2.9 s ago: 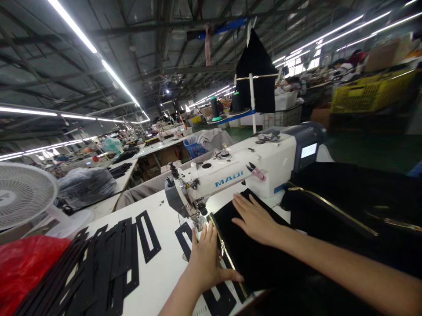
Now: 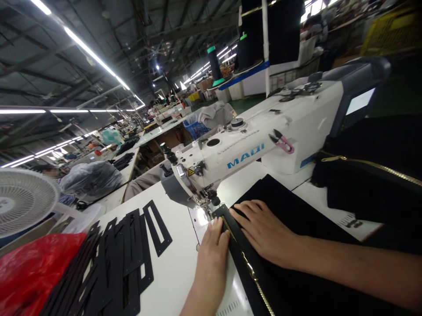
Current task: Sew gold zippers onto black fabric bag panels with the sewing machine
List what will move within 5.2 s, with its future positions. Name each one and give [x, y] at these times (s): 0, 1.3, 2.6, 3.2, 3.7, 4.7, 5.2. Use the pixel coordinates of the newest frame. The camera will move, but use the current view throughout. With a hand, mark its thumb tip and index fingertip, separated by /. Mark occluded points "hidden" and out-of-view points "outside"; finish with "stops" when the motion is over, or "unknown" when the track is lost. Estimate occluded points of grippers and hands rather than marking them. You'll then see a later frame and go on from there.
black fabric panel with gold zipper: [290, 250] [285, 224] [263, 217] [262, 217] [264, 220] [266, 230] [260, 222]
black rectangular zipper frame strip: [245, 263] [234, 239] [224, 241] [223, 242] [225, 244] [231, 248] [223, 241]
left hand: [226, 240]/[232, 232] [220, 240]/[223, 220] [212, 232]/[218, 222] [211, 232]/[217, 222] [212, 232]/[218, 220] [209, 230]/[218, 219] [209, 238]/[218, 224]
right hand: [242, 227]/[230, 216] [232, 245]/[222, 217] [231, 234]/[212, 221] [230, 235]/[211, 222] [230, 233]/[211, 220] [227, 228]/[211, 216] unknown

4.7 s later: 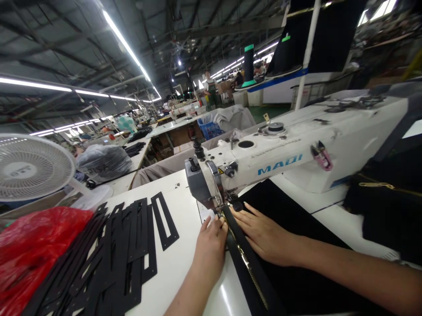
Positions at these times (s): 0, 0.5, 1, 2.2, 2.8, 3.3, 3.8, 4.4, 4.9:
black fabric panel with gold zipper: [287, 246] [280, 236] [289, 245] [272, 219] [272, 224] [275, 224] [277, 219] [266, 205] [266, 203]
black rectangular zipper frame strip: [244, 257] [236, 247] [239, 254] [226, 224] [229, 230] [228, 235] [230, 227] [223, 214] [224, 213]
left hand: [221, 233]/[231, 223] [220, 241]/[231, 228] [227, 251]/[236, 243] [217, 233]/[228, 230] [233, 262]/[246, 252] [222, 258]/[237, 242] [223, 251]/[238, 241] [217, 239]/[226, 229] [223, 235]/[230, 232]

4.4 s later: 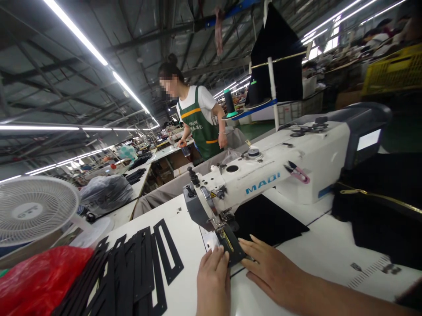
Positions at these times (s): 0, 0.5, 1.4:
black fabric panel with gold zipper: [264, 222] [264, 220] [255, 214]
left hand: [222, 263]/[230, 252] [227, 258]/[234, 254] [220, 242]/[225, 242]
right hand: [249, 270]/[236, 265] [247, 266]/[233, 258] [229, 237]/[222, 246]

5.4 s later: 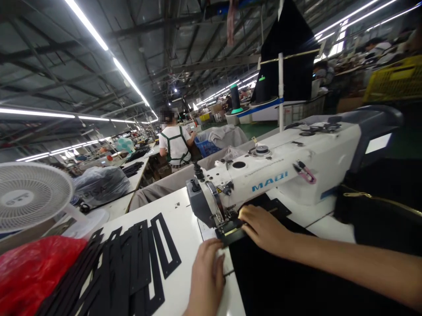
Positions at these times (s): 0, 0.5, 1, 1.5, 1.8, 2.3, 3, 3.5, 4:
black fabric panel with gold zipper: [270, 268] [283, 281] [284, 272] [292, 287] [294, 290] [290, 288] [278, 272] [275, 258] [271, 284]
black rectangular zipper frame strip: [254, 221] [255, 220] [257, 217] [256, 217] [257, 218] [257, 216] [254, 216] [255, 218] [262, 286]
left hand: [219, 255]/[225, 246] [217, 240]/[223, 238] [224, 242]/[227, 238] [226, 243]/[230, 239] [228, 243]/[231, 239] [226, 238]/[228, 239] [222, 237]/[226, 240] [217, 237]/[224, 239] [247, 282]/[265, 286]
right hand: [240, 226]/[239, 226] [235, 244]/[232, 245] [235, 236]/[229, 235] [235, 239]/[234, 241] [235, 239]/[236, 243] [236, 235]/[232, 237] [232, 233]/[227, 238] [240, 235]/[233, 221] outside

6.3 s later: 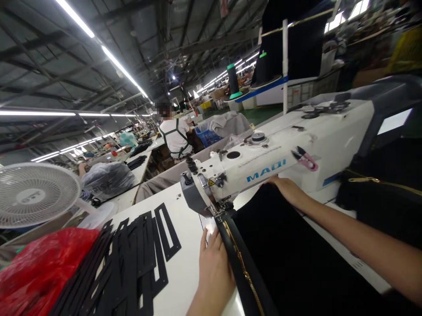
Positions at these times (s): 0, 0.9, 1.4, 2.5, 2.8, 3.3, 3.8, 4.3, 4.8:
black fabric panel with gold zipper: [287, 250] [293, 263] [293, 261] [280, 248] [284, 246] [286, 251] [285, 239] [268, 223] [267, 217]
black rectangular zipper frame strip: [241, 259] [249, 278] [250, 281] [244, 268] [241, 265] [237, 262] [237, 252] [228, 233] [229, 233]
left hand: [231, 256]/[237, 230] [225, 251]/[233, 236] [223, 254]/[233, 236] [226, 257]/[235, 239] [227, 268]/[237, 247] [227, 271]/[240, 254] [227, 257]/[238, 247] [219, 241]/[228, 231] [224, 255]/[231, 235]
right hand: [269, 173]/[264, 190] [237, 242]/[225, 235] [237, 241]/[230, 236] [250, 271]/[233, 252] [246, 257]/[240, 258] [262, 302]/[243, 292] [255, 284]/[241, 281] [242, 250]/[232, 255] [235, 229]/[234, 230]

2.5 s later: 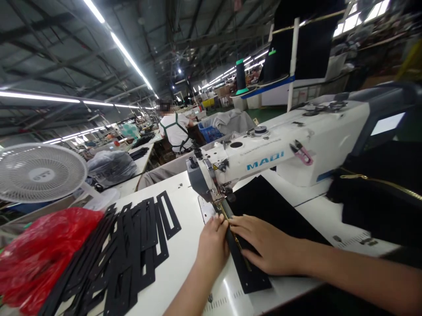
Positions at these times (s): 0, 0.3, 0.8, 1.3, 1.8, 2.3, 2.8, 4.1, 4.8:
black fabric panel with gold zipper: [270, 228] [274, 227] [275, 231] [275, 222] [262, 208] [262, 203] [263, 206] [250, 200] [252, 200]
black rectangular zipper frame strip: [237, 244] [235, 241] [231, 238] [232, 231] [224, 215] [226, 216] [230, 216] [222, 210] [223, 212]
left hand: [222, 235]/[231, 221] [222, 244]/[233, 227] [222, 246]/[234, 233] [222, 235]/[233, 227] [216, 222]/[225, 214] [220, 234]/[227, 218] [219, 237]/[228, 219] [211, 230]/[217, 230] [219, 233]/[222, 221]
right hand: [242, 246]/[229, 230] [240, 235]/[235, 235] [250, 270]/[235, 263] [246, 257]/[233, 254] [237, 230]/[227, 234] [231, 213]/[231, 213] unknown

